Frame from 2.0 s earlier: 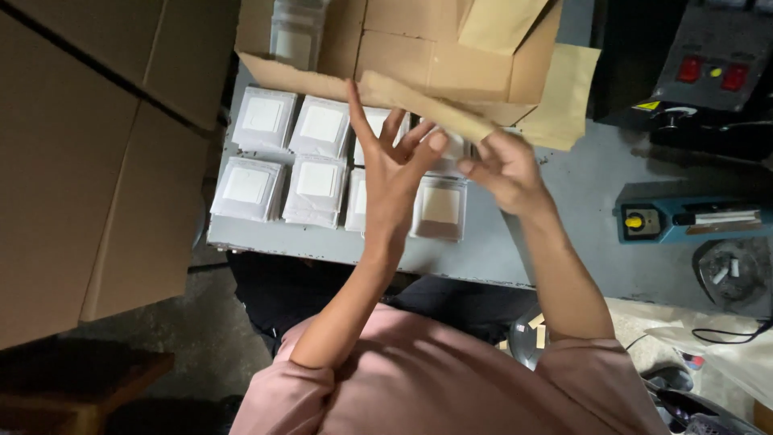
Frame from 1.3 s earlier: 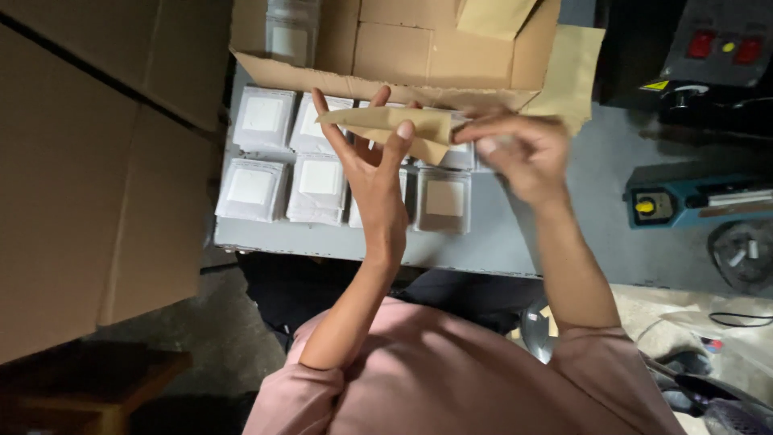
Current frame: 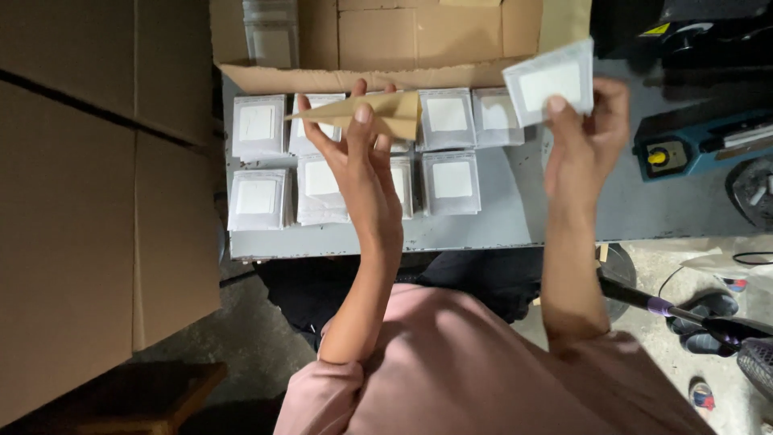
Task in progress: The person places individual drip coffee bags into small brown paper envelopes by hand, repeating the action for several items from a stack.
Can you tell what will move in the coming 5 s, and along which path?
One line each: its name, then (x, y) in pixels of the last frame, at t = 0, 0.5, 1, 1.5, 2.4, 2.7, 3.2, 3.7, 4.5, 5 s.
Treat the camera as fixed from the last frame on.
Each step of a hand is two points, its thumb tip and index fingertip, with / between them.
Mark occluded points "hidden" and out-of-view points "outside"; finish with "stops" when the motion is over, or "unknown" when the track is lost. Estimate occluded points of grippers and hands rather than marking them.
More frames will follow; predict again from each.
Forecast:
brown paper envelope: (368, 115) (336, 112) (361, 111) (386, 111) (400, 113) (415, 112) (485, 88) (436, 140) (445, 154) (449, 146)
white drip coffee bag: (550, 83) (454, 82) (454, 102) (466, 98) hidden hidden hidden hidden hidden hidden
left hand: (362, 109)/(299, 93) (314, 115)/(294, 108) (349, 103)/(305, 117) (404, 103)/(323, 109) (409, 103)/(335, 110) (409, 112)/(355, 114) (424, 110)/(413, 81) (401, 120)/(390, 107) (408, 112)/(419, 137) (431, 118)/(429, 113)
right hand: (554, 101)/(585, 87) (457, 83)/(479, 67) (454, 102)/(477, 97) (448, 103)/(463, 89) (460, 121)/(449, 87) (433, 126)/(449, 81) (509, 78)/(521, 71) (441, 146)/(439, 120) (466, 109)/(460, 116) (472, 110)/(469, 107)

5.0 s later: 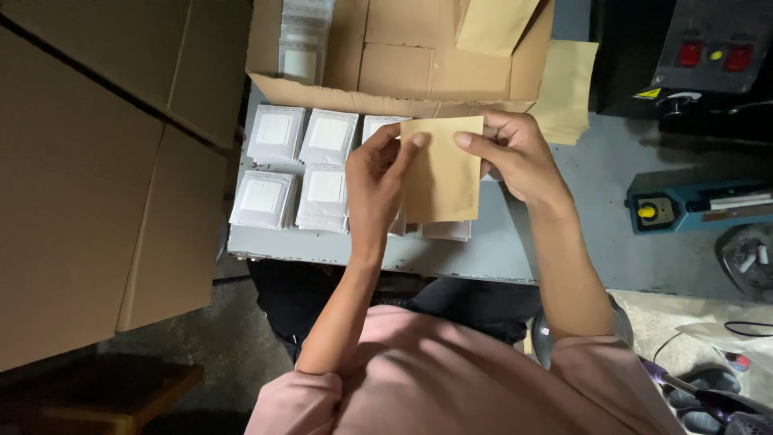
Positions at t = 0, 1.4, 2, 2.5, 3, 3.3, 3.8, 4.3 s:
brown paper envelope: (441, 169) (504, 27) (498, 21) (496, 21) (504, 14) stops
brown paper envelope: (564, 88) (564, 88) (564, 88) (564, 88) (564, 88) (564, 88) (562, 93) (640, 64)
left hand: (422, 137)/(422, 135) (485, 5)/outside (463, 5)/outside (459, 8)/outside (467, 3)/outside (470, 16)/(476, 4) (484, 40)/(489, 26) (499, 73)/(490, 26)
right hand: (468, 141)/(466, 139) (566, 9)/outside (549, 13)/outside (546, 13)/outside (572, 30)/(583, 7) (591, 108)/(599, 99) (573, 129)/(588, 136) (655, 134)/(648, 136)

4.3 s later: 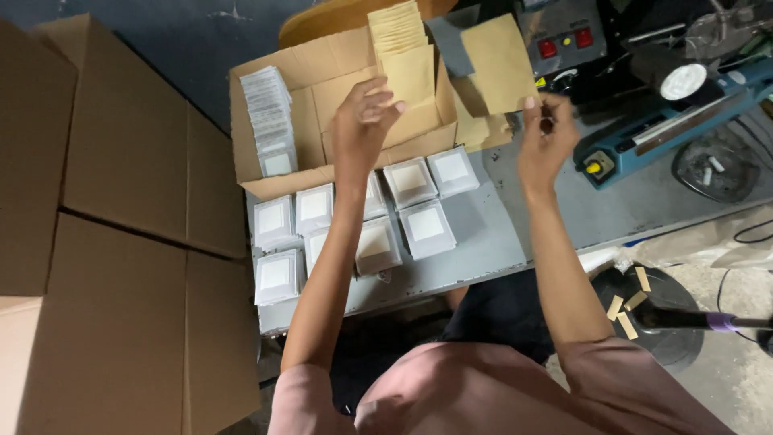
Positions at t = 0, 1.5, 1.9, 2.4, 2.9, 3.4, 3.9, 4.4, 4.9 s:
brown paper envelope: (500, 64) (375, 49) (374, 78) (357, 84) (356, 85) (353, 76) (343, 79) (349, 73) (324, 93)
left hand: (405, 106)/(388, 81) (368, 117)/(367, 129) (366, 136)/(356, 150) (363, 139)/(360, 152) (359, 136)/(354, 141) (364, 135)/(360, 144) (350, 122)/(358, 120) (379, 150)/(376, 146) (353, 128)/(352, 128)
right hand: (532, 101)/(532, 105) (431, 102)/(442, 79) (422, 118)/(431, 102) (419, 120)/(440, 104) (420, 111)/(429, 113) (427, 100)/(444, 111) (429, 105)/(440, 122) (448, 95)/(444, 105) (434, 106)/(436, 120)

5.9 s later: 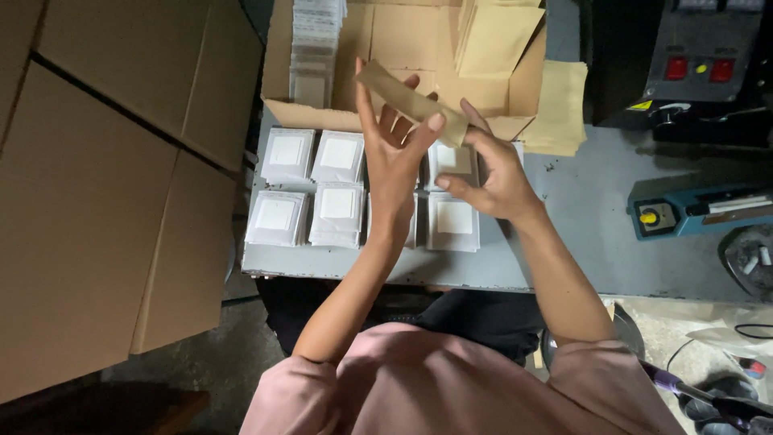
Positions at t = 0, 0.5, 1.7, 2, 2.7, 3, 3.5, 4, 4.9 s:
brown paper envelope: (413, 104) (401, 111) (389, 123) (391, 124) (365, 115) (382, 111) (400, 113) (410, 117) (507, 94)
white drip coffee bag: (502, 165) (502, 165) (504, 164) (518, 164) (470, 91) (468, 122) (476, 127) hidden hidden
left hand: (441, 116)/(358, 60) (413, 107)/(352, 79) (393, 116)/(339, 92) (396, 115)/(342, 91) (346, 112)/(321, 117) (373, 104)/(348, 113) (408, 105)/(349, 107) (428, 106)/(357, 100) (470, 120)/(448, 82)
right hand: (440, 178)/(441, 129) (472, 148)/(471, 138) (495, 183)/(526, 177) (511, 181)/(536, 163) (468, 113)/(486, 75) (454, 121)/(478, 120) (464, 122)/(477, 120) (464, 125)/(468, 114) (529, 103)/(522, 96)

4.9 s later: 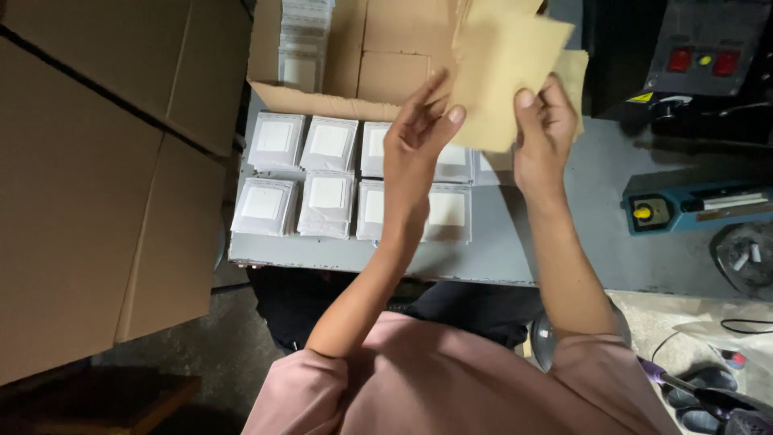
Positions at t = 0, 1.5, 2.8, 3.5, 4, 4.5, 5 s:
brown paper envelope: (505, 82) (485, 119) (509, 40) (493, 43) (500, 22) stops
brown paper envelope: (572, 77) (572, 77) (572, 77) (572, 77) (572, 77) (572, 77) (557, 99)
left hand: (464, 110)/(443, 68) (470, 98)/(466, 82) outside (453, 24)/outside (459, 22)/outside (478, 36)/(447, 55) (467, 78)/(459, 64)
right hand: (527, 92)/(520, 85) (512, 97)/(508, 102) outside (538, 16)/(542, 15) (542, 26)/outside (570, 108)/(568, 112) (557, 120)/(588, 123)

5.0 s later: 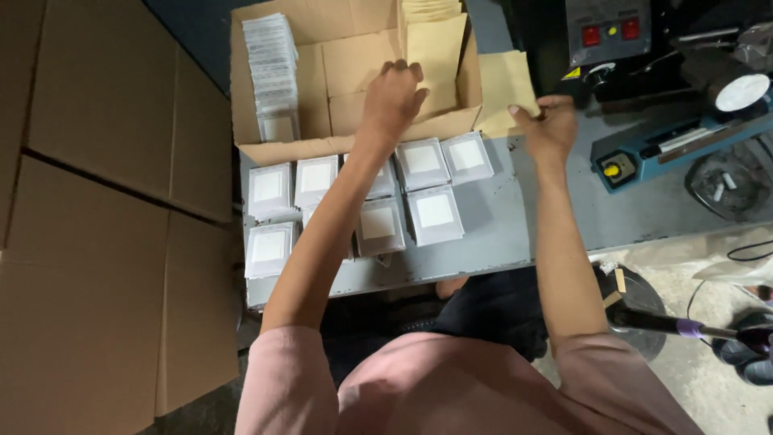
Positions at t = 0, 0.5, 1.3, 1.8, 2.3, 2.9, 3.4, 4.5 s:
brown paper envelope: (505, 89) (515, 84) (414, 84) (429, 72) (430, 83) (422, 86) (434, 65) (437, 78)
left hand: (425, 93)/(415, 84) (458, 79)/(427, 26) (387, 106)/(351, 68) (389, 103)/(389, 95) (383, 105)/(385, 98) (381, 110)/(384, 104) (384, 101)/(388, 98) (389, 98)/(391, 91)
right hand: (512, 108)/(539, 104) (553, 88)/(551, 90) (486, 83)/(464, 67) (460, 83)/(461, 70) (459, 93)/(471, 54) (457, 96)/(468, 70) (459, 85)/(462, 87) (474, 95)/(459, 89)

